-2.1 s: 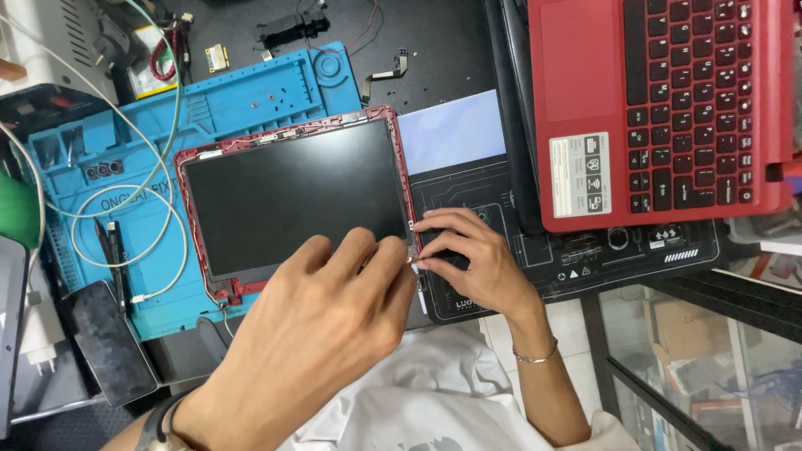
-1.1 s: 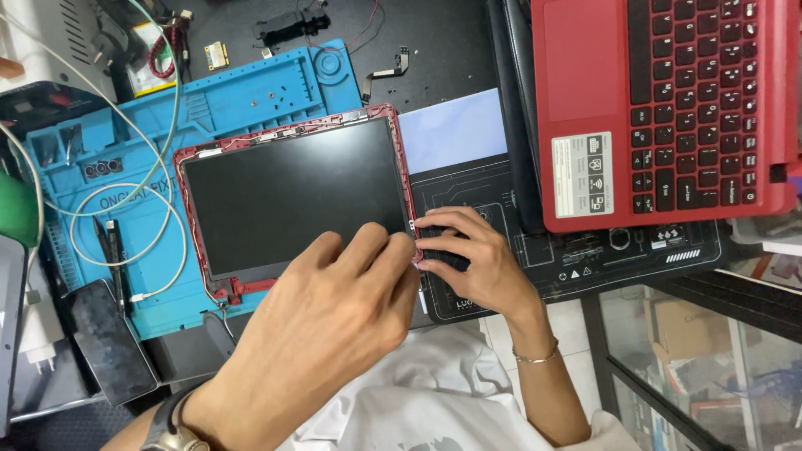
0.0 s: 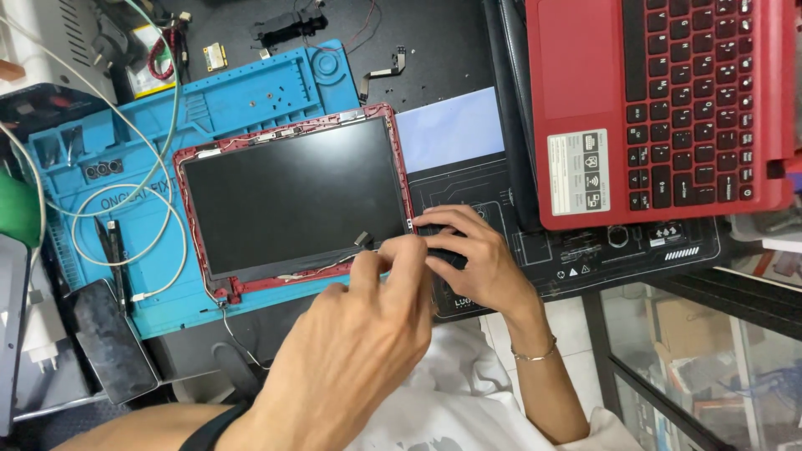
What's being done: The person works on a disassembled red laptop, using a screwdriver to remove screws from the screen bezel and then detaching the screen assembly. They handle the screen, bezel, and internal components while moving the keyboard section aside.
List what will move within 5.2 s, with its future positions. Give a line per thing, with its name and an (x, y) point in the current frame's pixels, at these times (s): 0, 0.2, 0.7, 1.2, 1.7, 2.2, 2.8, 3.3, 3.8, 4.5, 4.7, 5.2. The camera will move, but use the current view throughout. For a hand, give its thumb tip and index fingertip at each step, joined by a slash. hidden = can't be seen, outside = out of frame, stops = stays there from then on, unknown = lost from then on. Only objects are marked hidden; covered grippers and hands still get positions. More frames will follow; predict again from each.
dark precision screwdriver: hidden hidden hidden hidden hidden hidden hidden (169, 264) (192, 277) stops
left hand: (394, 304)/(389, 278) (396, 308)/(396, 279) (410, 308)/(420, 275) (395, 299)/(381, 290) (392, 301)/(387, 285) (377, 294)/(370, 287) (406, 311)/(400, 296) (159, 266)/(151, 269) (217, 302)/(206, 283) (224, 338)/(223, 324) (227, 332)/(226, 325) (239, 326)/(232, 318)
right hand: (430, 258)/(420, 243) (429, 258)/(420, 238) (429, 262)/(417, 242) (433, 256)/(419, 240) (432, 259)/(420, 243) (428, 258)/(420, 238) (432, 271)/(417, 244) (425, 263)/(417, 235) (426, 264)/(421, 256) (429, 251)/(423, 237) (432, 249)/(423, 237) (431, 305)/(425, 271)

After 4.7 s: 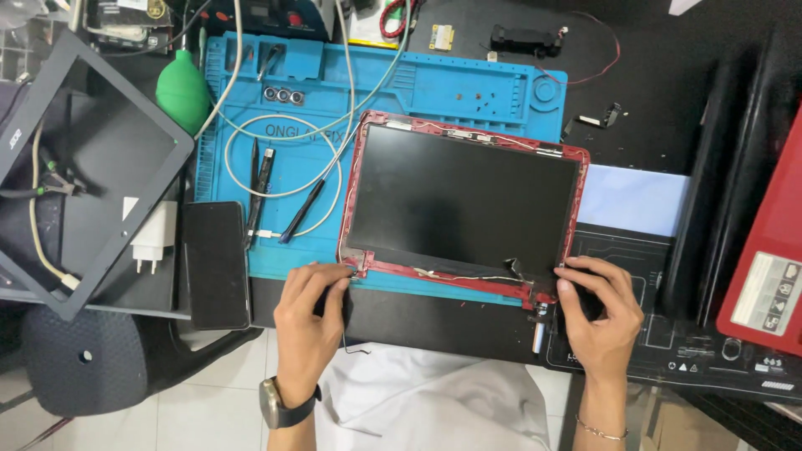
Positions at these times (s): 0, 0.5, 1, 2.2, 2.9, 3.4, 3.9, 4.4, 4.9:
display cable with connector: (514, 271) (514, 271) (514, 271) (514, 271) (514, 271) (514, 271) (514, 271) (542, 286) (554, 287)
left hand: (341, 279)/(345, 272) (351, 277)/(346, 267) (352, 277)/(348, 266) (353, 280)/(349, 270) (353, 277)/(349, 267) (356, 278)/(350, 268) (478, 302)/(488, 268) (494, 317)/(521, 284) (502, 318)/(521, 284)
right hand: (563, 281)/(563, 267) (546, 333)/(558, 300) (543, 322)/(550, 298) (558, 287)/(569, 275) (542, 308)/(567, 302) (545, 319)/(559, 329) (542, 306)/(557, 269) (535, 304)/(544, 296) (545, 297)/(555, 291)

